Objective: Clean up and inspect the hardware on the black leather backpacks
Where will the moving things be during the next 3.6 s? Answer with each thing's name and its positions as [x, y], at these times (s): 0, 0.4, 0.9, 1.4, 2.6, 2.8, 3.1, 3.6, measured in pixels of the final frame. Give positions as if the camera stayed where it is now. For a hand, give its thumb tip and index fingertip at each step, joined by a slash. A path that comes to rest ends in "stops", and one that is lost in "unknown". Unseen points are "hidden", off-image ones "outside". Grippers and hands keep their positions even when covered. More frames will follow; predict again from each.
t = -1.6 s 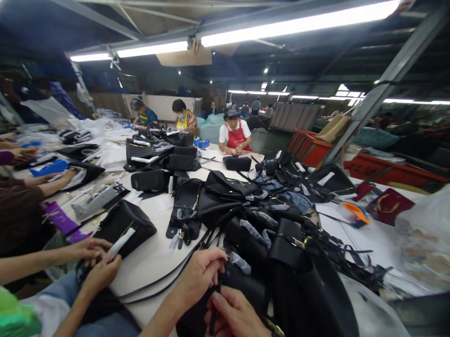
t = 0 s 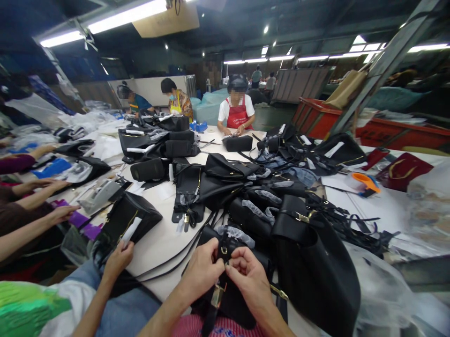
black leather backpack with wrapped handle: [226, 286] [230, 289] [229, 287] [230, 289] [232, 286] [233, 284] [233, 283] [238, 282]
right hand: [225, 267]/[233, 261] [229, 267]/[232, 257] [229, 265]/[231, 246] [231, 269]/[233, 251] [232, 275]/[231, 267] [234, 275]/[231, 267] [231, 286]/[229, 283] [233, 325]/[224, 332]

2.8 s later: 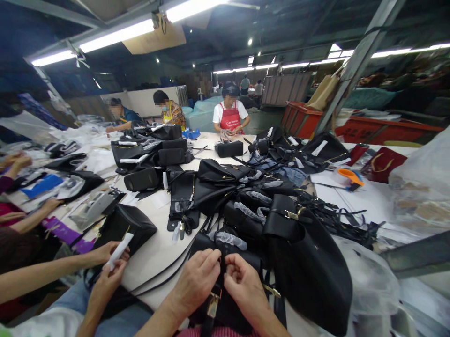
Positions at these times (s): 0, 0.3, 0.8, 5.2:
left hand: [216, 268]/[221, 267] [210, 254]/[216, 264] [221, 244]/[217, 253] unknown
right hand: [225, 277]/[222, 269] [222, 288]/[220, 285] [224, 327]/[216, 335] [358, 323]/[348, 320]

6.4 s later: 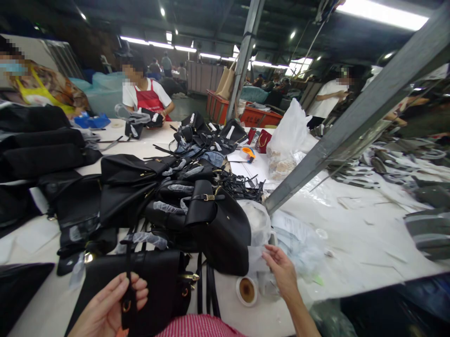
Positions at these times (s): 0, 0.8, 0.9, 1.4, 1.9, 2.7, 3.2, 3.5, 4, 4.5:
black leather backpack with wrapped handle: [137, 292] outside outside outside outside [101, 324] [111, 312] [115, 313] [114, 320] [110, 323]
small translucent wrapping sheet: [258, 258] [142, 322] [133, 324] [114, 322] [116, 328] [117, 313] [124, 302] [124, 299] [125, 306] [153, 273]
left hand: [137, 283]/[136, 276] [97, 300]/[109, 296] [92, 301]/[107, 294] [98, 308]/[94, 324] [113, 295]/[108, 305] [111, 301]/[102, 314] [111, 301]/[112, 307] [114, 302]/[116, 310] [118, 293]/[120, 306] [144, 269]/[150, 275]
right hand: [263, 252]/[263, 248] [140, 288]/[133, 267] [132, 284]/[132, 261] [129, 275]/[147, 257] [99, 289]/[127, 258] [110, 275]/[127, 254] [115, 270]/[132, 249] [117, 268]/[136, 243] [117, 281]/[133, 244] [141, 314]/[163, 263]

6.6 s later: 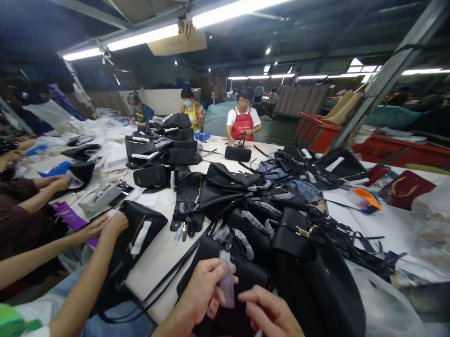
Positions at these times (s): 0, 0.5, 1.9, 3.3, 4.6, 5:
black leather backpack with wrapped handle: [221, 290] [217, 293] [223, 289] [222, 286] [235, 274] [224, 280]
small translucent wrapping sheet: [226, 280] [220, 278] [224, 273] [215, 265] [228, 259] [233, 263]
left hand: [230, 263]/[234, 272] [220, 265]/[219, 277] [222, 268]/[229, 270] [231, 264]/[228, 270] [232, 252]/[227, 255] [234, 263]/[236, 270]

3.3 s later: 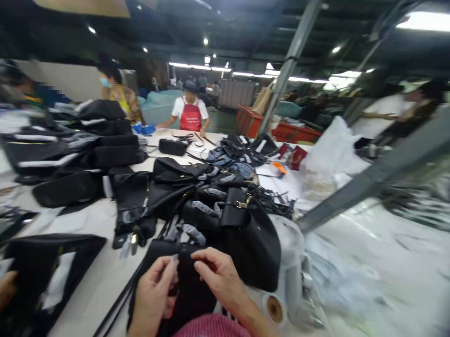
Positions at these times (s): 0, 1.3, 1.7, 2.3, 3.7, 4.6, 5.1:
black leather backpack with wrapped handle: [181, 286] [195, 267] [185, 277] [172, 281] [180, 282] [181, 278] [186, 277]
small translucent wrapping sheet: [174, 267] [188, 255] [193, 257] hidden [184, 269] [184, 262] [180, 281]
left hand: [189, 260]/[188, 266] [190, 247]/[188, 252] [193, 257]/[196, 263] [181, 273]/[189, 271] [184, 264]/[177, 268] [182, 270]/[185, 274] [176, 279]/[175, 297]

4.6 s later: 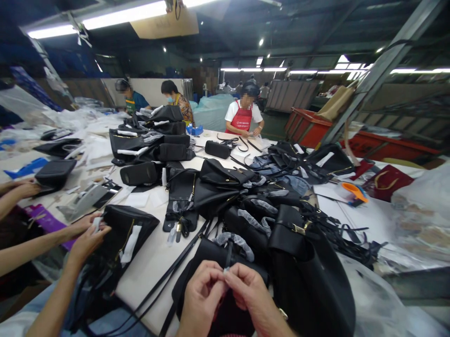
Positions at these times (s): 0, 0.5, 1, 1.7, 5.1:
black leather backpack with wrapped handle: [222, 290] [226, 289] [215, 303] [196, 276] hidden
small translucent wrapping sheet: [226, 273] [216, 289] [190, 290] [157, 263] hidden
left hand: [223, 281]/[226, 286] [214, 286]/[210, 304] [177, 292]/[183, 310] [171, 281]/[179, 278] unknown
right hand: [226, 271]/[231, 286] [251, 247]/[246, 248] [208, 224]/[197, 231] [268, 215]/[223, 200] [337, 268]/[341, 267]

